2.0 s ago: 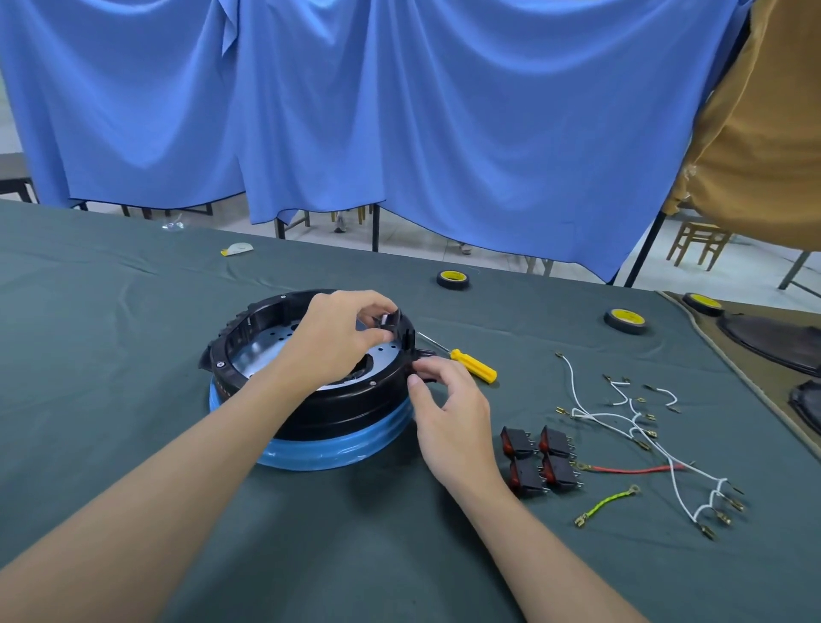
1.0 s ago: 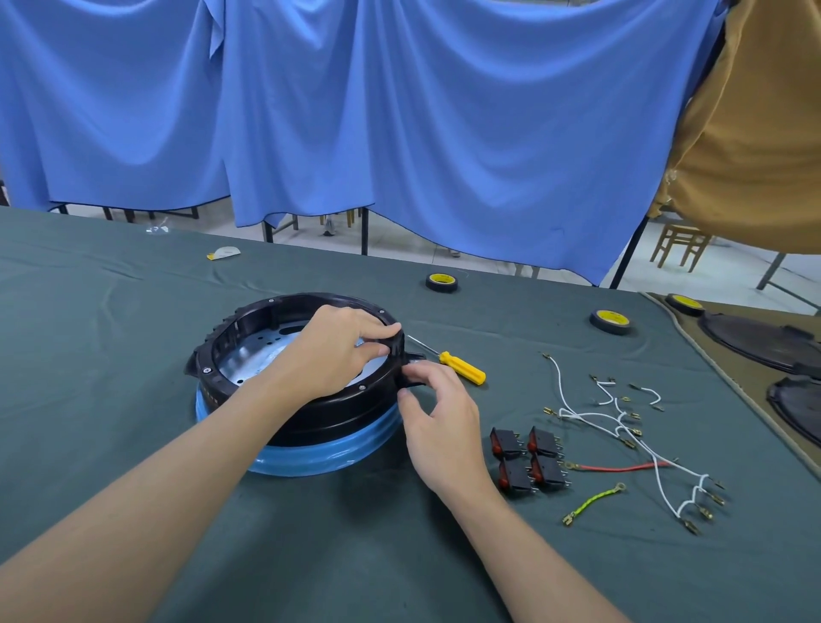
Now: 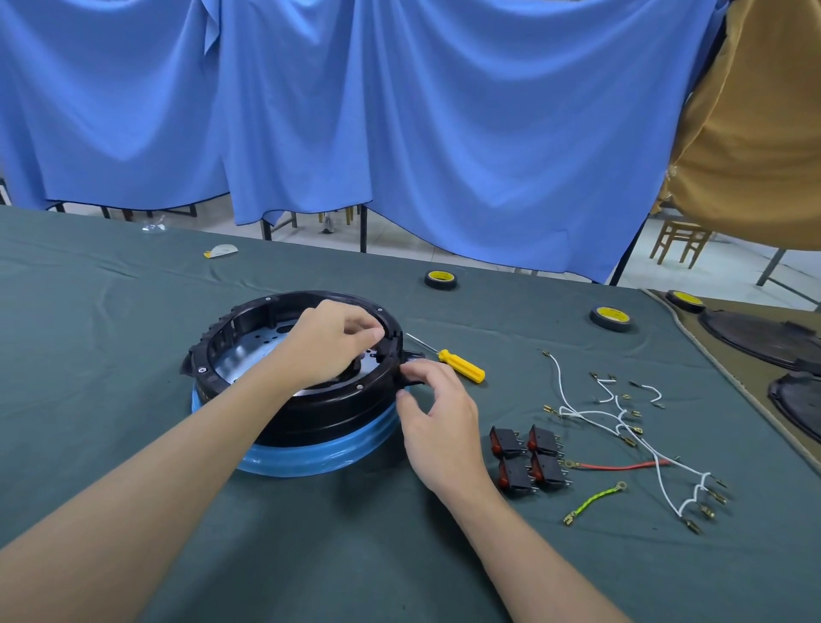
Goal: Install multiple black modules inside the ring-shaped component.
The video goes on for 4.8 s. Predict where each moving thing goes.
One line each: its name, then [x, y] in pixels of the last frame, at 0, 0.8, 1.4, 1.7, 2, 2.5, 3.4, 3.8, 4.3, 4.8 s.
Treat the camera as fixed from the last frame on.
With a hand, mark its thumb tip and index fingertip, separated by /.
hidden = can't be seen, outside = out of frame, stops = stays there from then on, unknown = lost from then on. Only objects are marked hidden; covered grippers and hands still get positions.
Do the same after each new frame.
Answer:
black power socket module: hidden hidden hidden hidden hidden hidden [424, 346] [514, 394] stops
black rocker switch with red button: [505, 442] [505, 442] [505, 442] [505, 442] [505, 442] [505, 442] [505, 442] [505, 442] [505, 442] [459, 407]
left hand: [379, 331]/[386, 335] [400, 336]/[397, 342] [377, 339]/[400, 332] [365, 340]/[399, 331] [374, 341]/[398, 334] [380, 344]/[381, 344] [414, 362]/[422, 324] [404, 352]/[408, 344] [406, 351]/[405, 342] [288, 306]/[300, 313]
right hand: [403, 388]/[393, 364] [402, 392]/[393, 365] [403, 396]/[393, 366] [403, 396]/[393, 364] [403, 396]/[393, 365] [403, 407]/[393, 367] [428, 354]/[439, 327] [522, 382]/[518, 368] [498, 396]/[510, 403] [447, 410]/[448, 386]

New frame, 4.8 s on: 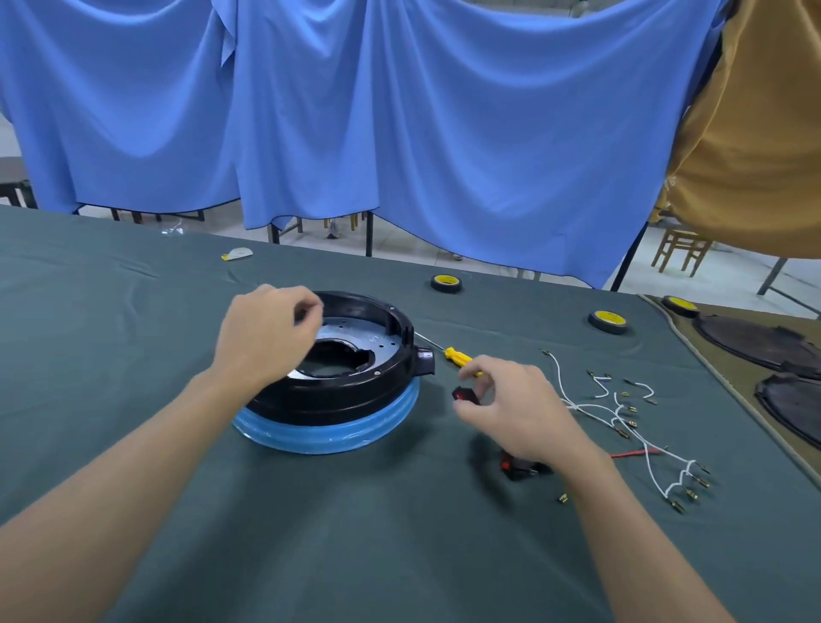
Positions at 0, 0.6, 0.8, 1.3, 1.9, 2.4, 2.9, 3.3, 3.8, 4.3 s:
black and blue ring-shaped housing: [325, 372] [325, 375] [345, 380] [359, 379] [347, 382] [344, 381] [347, 373] [347, 370] stops
black rocker switch with red button: [466, 397] [419, 379] [443, 380] [441, 381] [427, 380] [424, 383] [429, 378] [434, 376] [441, 369] [425, 379]
left hand: [310, 304]/[321, 310] [317, 336]/[310, 373] [363, 349]/[357, 381] [355, 334]/[358, 361] [365, 339]/[349, 387] [368, 395]/[365, 366] [410, 371]/[368, 396] [389, 390]/[380, 383] [409, 372]/[393, 367] [406, 380]/[407, 348]
right hand: [454, 399]/[455, 379] [416, 379]/[406, 347] [439, 374]/[431, 346] [434, 378]/[431, 354] [418, 378]/[414, 357] [418, 383]/[412, 360] [421, 378]/[415, 358] [426, 378]/[421, 356] [442, 376]/[435, 353] [425, 387]/[425, 367]

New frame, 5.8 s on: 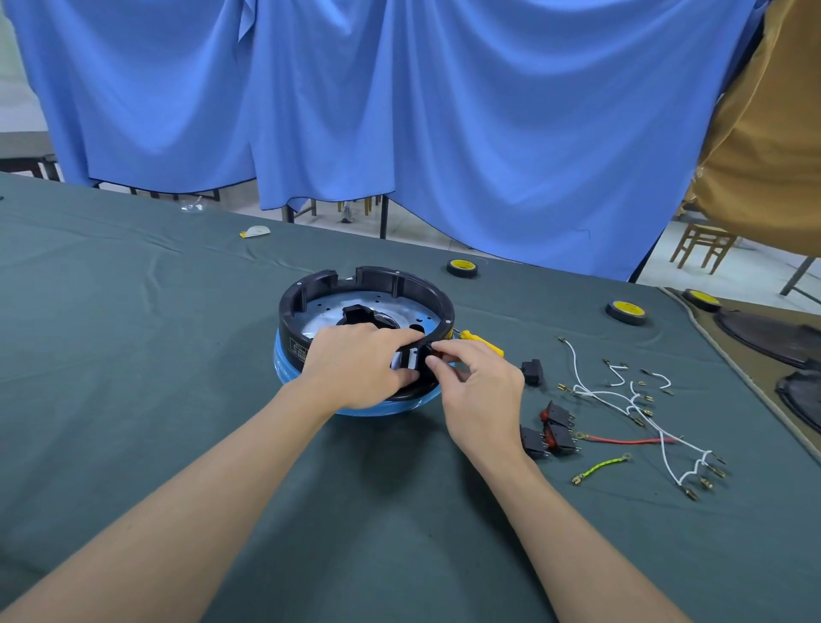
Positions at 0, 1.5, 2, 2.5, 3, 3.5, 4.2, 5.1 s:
black rocker switch with red button: [557, 416] [557, 416] [557, 416] [557, 416] [557, 416] [557, 416] [557, 416] [497, 389]
left hand: [422, 356]/[426, 325] [424, 363]/[415, 340] [434, 358]/[421, 337] [422, 340]/[428, 326] [403, 333]/[408, 331] [405, 331]/[407, 334] [416, 338]/[407, 335] [404, 342]/[400, 344]
right hand: [434, 356]/[434, 345] [437, 337]/[425, 317] [434, 333]/[421, 323] [422, 341]/[415, 333] [421, 339]/[414, 332] [418, 339]/[414, 333] [524, 369]/[520, 374] [485, 383]/[484, 370]

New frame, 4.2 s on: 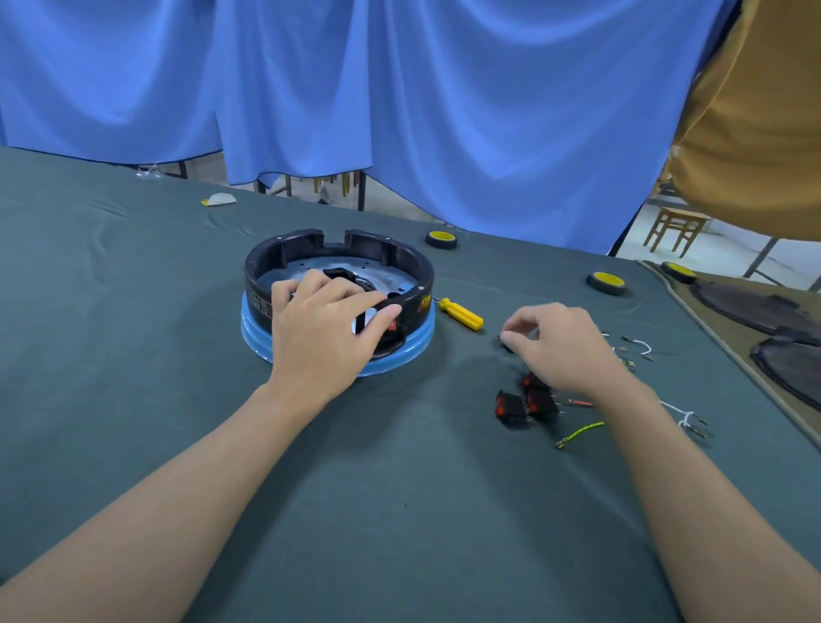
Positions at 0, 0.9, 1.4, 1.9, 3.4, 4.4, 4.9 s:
black rocker switch with red button: [534, 384] [477, 351] [437, 343] [402, 327] [402, 334] [400, 324] [401, 323]
left hand: [391, 298]/[381, 297] [377, 303]/[374, 307] [381, 316]/[375, 302] [379, 323]/[380, 298] [372, 317]/[375, 310] [403, 339]/[377, 304] [403, 333]/[378, 305]
right hand: [505, 334]/[501, 340] [465, 347]/[464, 335] [441, 342]/[440, 325] [416, 326]/[409, 307] [412, 329]/[401, 318] [406, 317]/[400, 308] [411, 307]/[403, 299]

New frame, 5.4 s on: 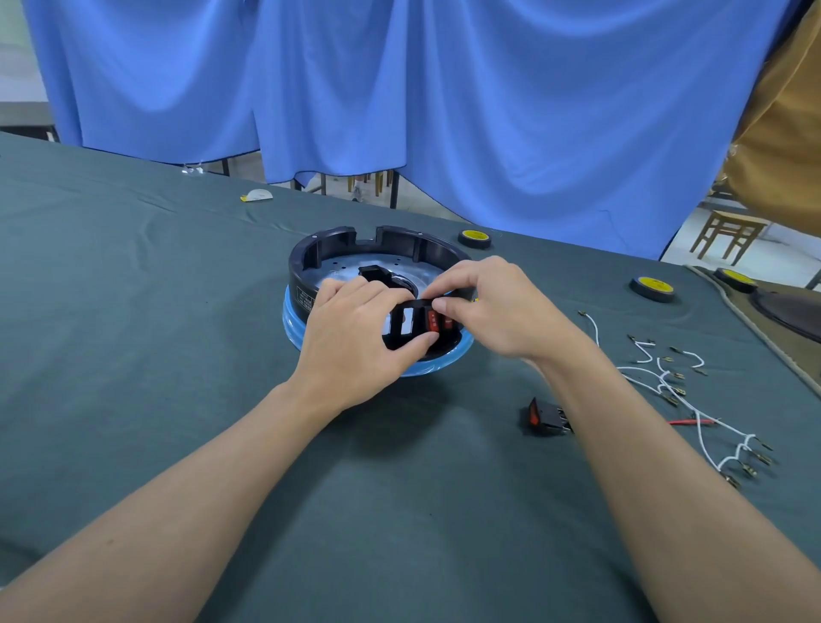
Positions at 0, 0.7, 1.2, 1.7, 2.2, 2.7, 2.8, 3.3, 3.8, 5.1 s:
black rocker switch with red button: [430, 320] [432, 318] [425, 319] [428, 320] [427, 319] [419, 324] [414, 325] stops
left hand: [435, 327]/[411, 304] [434, 324]/[413, 294] [428, 321]/[409, 288] [434, 320]/[410, 293] [422, 295]/[414, 296] [428, 296]/[400, 303] [422, 297]/[398, 306] [409, 289]/[396, 315] [422, 298]/[403, 302] [419, 302]/[404, 303]
right hand: [438, 296]/[417, 297] [424, 316]/[423, 301] [425, 312]/[434, 318] [435, 299]/[428, 293] [431, 293]/[424, 295] [453, 298]/[444, 284] [445, 300]/[438, 288] [440, 297]/[430, 295] [444, 300]/[430, 294] [438, 302]/[429, 297]

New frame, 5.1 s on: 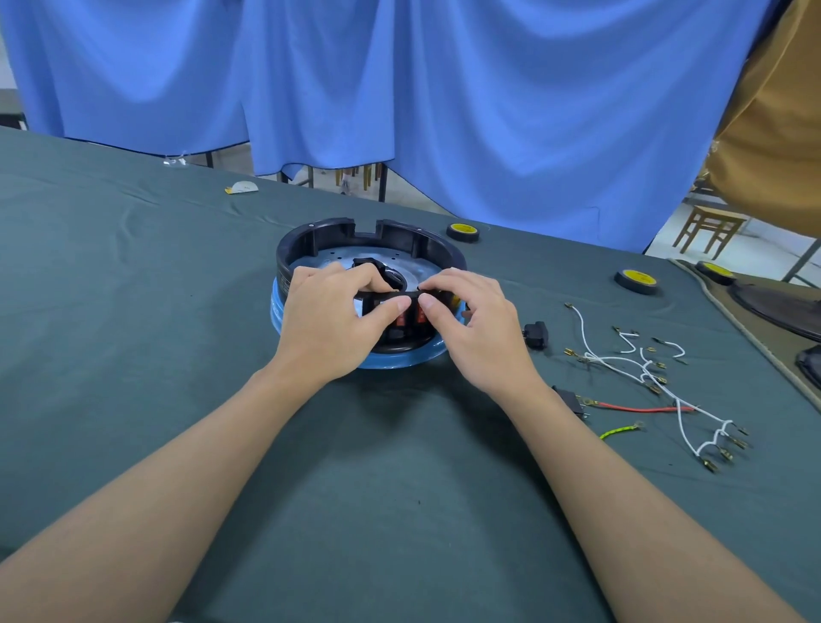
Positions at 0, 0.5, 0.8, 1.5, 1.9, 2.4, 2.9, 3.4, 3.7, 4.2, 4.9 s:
black rocker switch with red button: [400, 316] [405, 317] [431, 317] [431, 317] [431, 317] hidden hidden hidden hidden hidden hidden
black rocker switch with red button: [570, 402] [570, 402] [570, 402] [500, 370] [459, 385] [445, 326] [440, 329] [430, 323] [417, 321] [424, 327] [424, 327]
left hand: [407, 294]/[393, 295] [405, 299]/[393, 294] [394, 323]/[406, 291] [387, 319]/[397, 299] [391, 317]/[396, 300] [452, 343]/[426, 296] [443, 337]/[422, 311] [441, 342]/[411, 299] [434, 334]/[409, 299] [427, 313]/[413, 296] [435, 339]/[412, 293]
right hand: [426, 294]/[417, 290] [479, 301]/[485, 302] [519, 373]/[548, 369] [485, 352]/[468, 329] [469, 376]/[447, 368] [461, 318]/[454, 311] [436, 323]/[423, 308] [424, 323]/[422, 314] [417, 323]/[419, 310] [442, 315]/[428, 313] [446, 317]/[435, 320]

